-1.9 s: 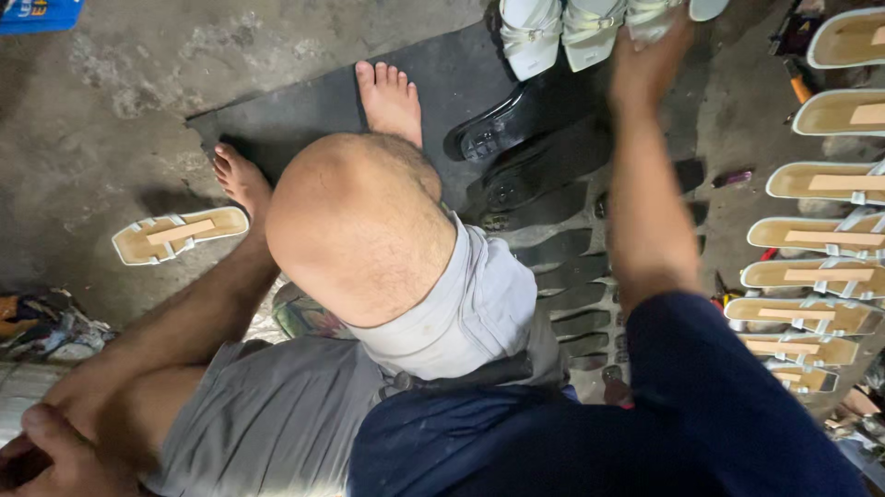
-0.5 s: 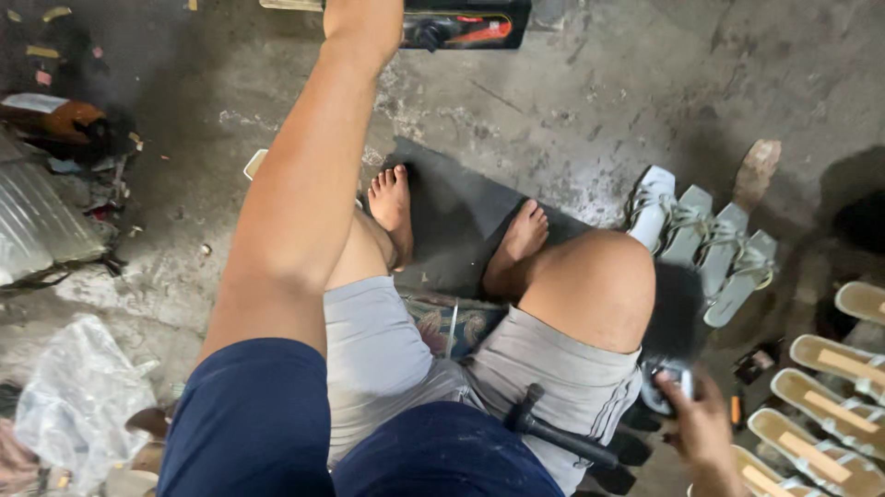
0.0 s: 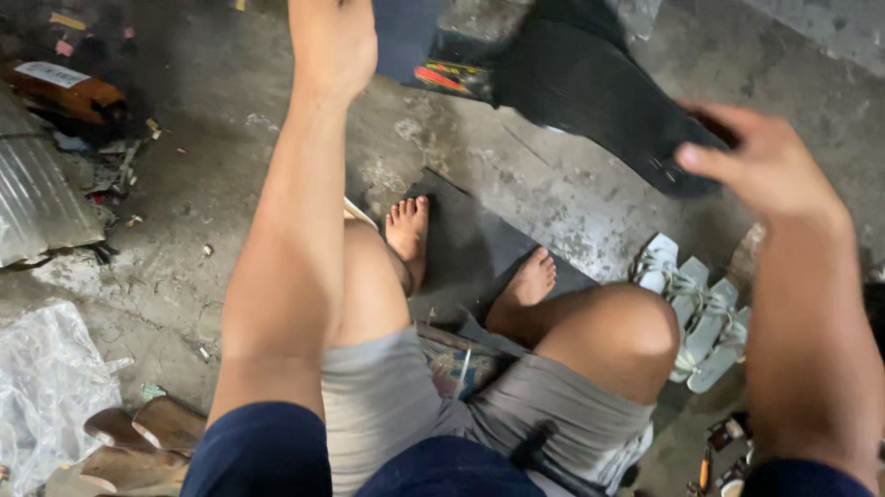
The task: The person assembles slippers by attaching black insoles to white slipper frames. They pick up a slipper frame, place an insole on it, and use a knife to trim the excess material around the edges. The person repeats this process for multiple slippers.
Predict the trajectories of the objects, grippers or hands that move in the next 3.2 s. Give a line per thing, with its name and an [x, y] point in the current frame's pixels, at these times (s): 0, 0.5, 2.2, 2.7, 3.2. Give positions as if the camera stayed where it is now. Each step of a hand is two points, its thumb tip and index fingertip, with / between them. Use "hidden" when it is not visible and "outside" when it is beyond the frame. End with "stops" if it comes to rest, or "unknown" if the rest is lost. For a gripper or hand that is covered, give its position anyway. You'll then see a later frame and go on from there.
black rubber sole: [405, 34] [408, 23] outside outside hidden
black rubber sole: [608, 104] [520, 52] [511, 33] stops
left hand: outside/[343, 4] outside [475, 61]/[454, 8] outside [498, 41]/[465, 8]
right hand: [681, 165]/[684, 115] [586, 38]/[595, 23] [616, 33]/outside unknown

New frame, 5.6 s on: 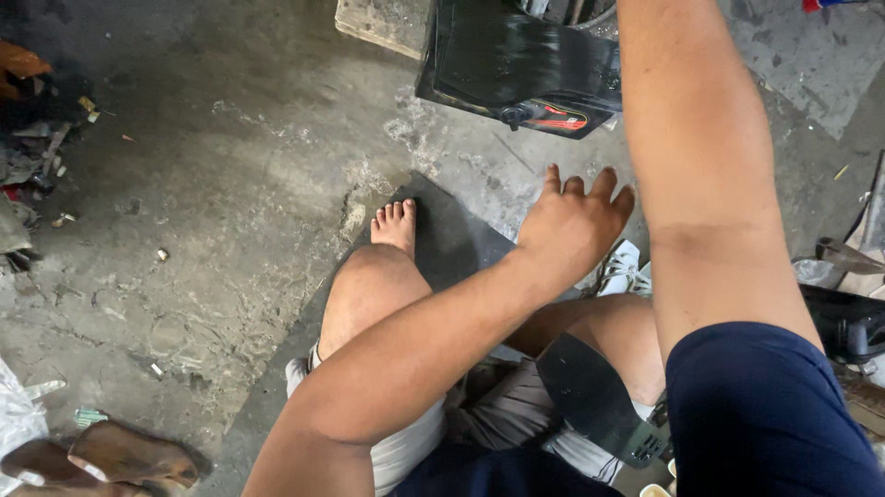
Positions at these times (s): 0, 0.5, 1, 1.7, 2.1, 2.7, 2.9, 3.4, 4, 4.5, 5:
white strappy sandal with tan underside: hidden hidden [705, 103] [524, 411] [532, 440] [534, 478] [530, 475] [531, 465] [504, 449] [570, 418] [578, 417]
black rubber sole: [597, 398] [597, 398] [597, 398] [588, 404] outside outside outside outside [534, 486] [586, 464] [597, 467]
black rubber sole: [528, 62] [528, 62] [546, 63] hidden hidden hidden hidden hidden hidden hidden hidden
left hand: [597, 221]/[617, 188] [587, 217]/[605, 191] [624, 127]/[582, 35] [546, 414]/[547, 347] [538, 450]/[544, 386] [545, 487]/[584, 440] [546, 492]/[580, 438] [561, 485]/[569, 431] [532, 443]/[528, 386] outside/[500, 449] [553, 489]/[530, 474]

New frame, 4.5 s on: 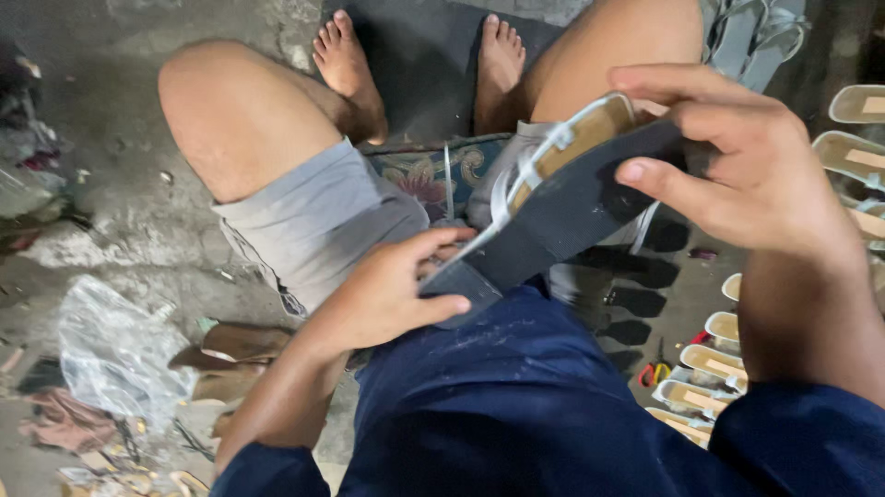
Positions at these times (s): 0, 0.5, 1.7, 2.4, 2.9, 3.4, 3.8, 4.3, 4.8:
white strappy sandal with tan underside: [546, 173] [529, 160] [510, 214] [479, 207] [506, 188] [519, 179] [513, 172] [636, 199] [726, 291]
black rubber sole: [560, 214] [555, 206] [516, 246] [477, 169] [506, 165] [525, 160] [526, 160] [663, 187] [745, 247]
left hand: [463, 309]/[468, 236] [519, 253]/[512, 252] [485, 239]/[472, 204] [537, 229]/[543, 172] [557, 200]/[564, 165] [549, 194]/[558, 168] [547, 189]/[548, 169] [638, 214]/[644, 188] [662, 342]/[673, 306]
right hand: [637, 170]/[654, 148] [599, 145]/[646, 121] [567, 201]/[564, 169] [554, 206]/[568, 181] [576, 191]/[589, 166] [607, 197]/[608, 170] [628, 195]/[615, 171] [786, 241]/[773, 202] [742, 396]/[734, 335]

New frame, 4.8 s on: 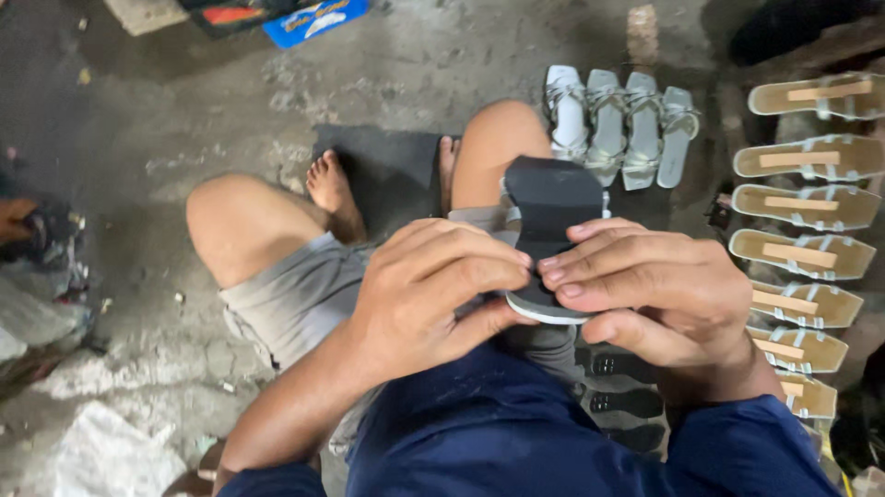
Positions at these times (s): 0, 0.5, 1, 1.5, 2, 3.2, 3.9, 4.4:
white strappy sandal with tan underside: [550, 262] [496, 237] [472, 244] [479, 239] [481, 234] [436, 231] [402, 284] [404, 289]
black rubber sole: [553, 232] [501, 199] [477, 205] [486, 188] [482, 194] [431, 242] [415, 287] [419, 290]
black-handled hammer: [522, 302] [522, 302] [522, 302] [522, 302] [522, 302] [522, 302] [516, 306] [500, 309]
left hand: [530, 311]/[516, 275] [470, 317]/[444, 274] [444, 280]/[427, 253] [464, 266]/[451, 248] [447, 272]/[442, 237] [422, 241]/[427, 223] [401, 283]/[353, 194] [424, 338]/[389, 227]
right hand: [578, 333]/[565, 291] [500, 319]/[478, 266] [473, 254]/[472, 222] [473, 260]/[474, 236] [479, 248]/[474, 225] [475, 224]/[488, 218] [522, 322]/[489, 302] [467, 334]/[461, 323]

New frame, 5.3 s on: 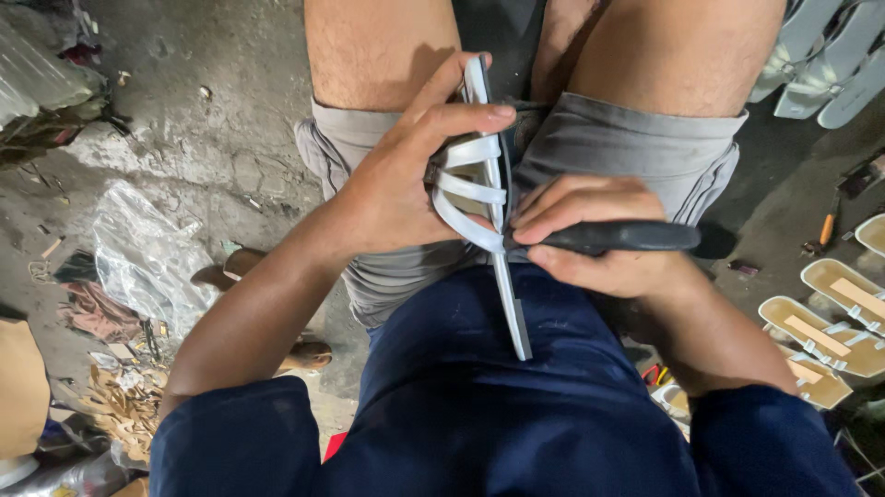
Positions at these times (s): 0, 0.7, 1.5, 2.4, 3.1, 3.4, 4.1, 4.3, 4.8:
white strappy sandal with tan underside: [487, 204] [488, 212] [492, 200] [497, 162] [533, 213] [539, 225] [531, 229] [526, 229] [507, 244]
black rubber sole: [507, 207] [510, 219] [508, 208] [517, 162] [555, 214] [560, 230] [552, 230] [540, 230] [520, 248]
black-handled hammer: [608, 236] [610, 207] [618, 177] [654, 163] [698, 261] [717, 261] [708, 298] [659, 292] [613, 273]
left hand: [495, 240]/[493, 129] [499, 219]/[507, 130] [495, 202]/[482, 54] [494, 161]/[479, 42] [541, 242]/[549, 155] [544, 232]/[559, 175] [556, 303]/[585, 122] [530, 298]/[561, 164] [512, 288]/[545, 212]
right hand: [535, 253]/[529, 236] [535, 233]/[531, 213] [541, 210]/[535, 191] [570, 176]/[573, 149] [595, 243]/[602, 225] [602, 250]/[608, 229] [605, 301]/[603, 278] [575, 294]/[574, 279] [548, 282]/[548, 268]

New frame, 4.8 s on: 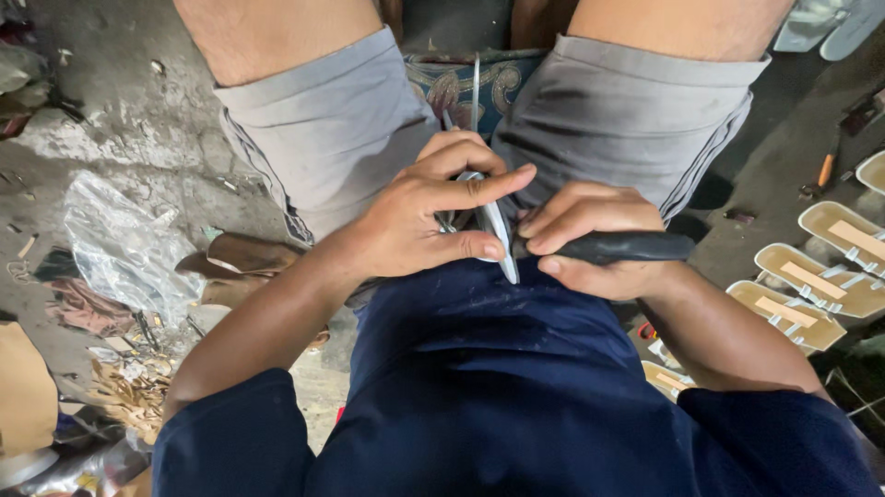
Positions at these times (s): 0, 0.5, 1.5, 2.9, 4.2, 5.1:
white strappy sandal with tan underside: [491, 221] [491, 231] [473, 154] [486, 162] [481, 163] [485, 181]
black rubber sole: [505, 225] [504, 238] [487, 154] [499, 162] [494, 163] [497, 181]
black-handled hammer: [608, 247] [604, 237] [609, 253] [619, 255] [617, 230] [631, 267]
left hand: [498, 269]/[531, 183] [496, 265]/[531, 208] [497, 262]/[465, 96] [504, 273]/[491, 131] [499, 275]/[482, 122] [481, 254]/[455, 81]
right hand: [537, 260]/[537, 245] [542, 260]/[534, 242] [548, 270]/[542, 249] [554, 274]/[549, 255] [557, 267]/[543, 251] [566, 298]/[556, 280]

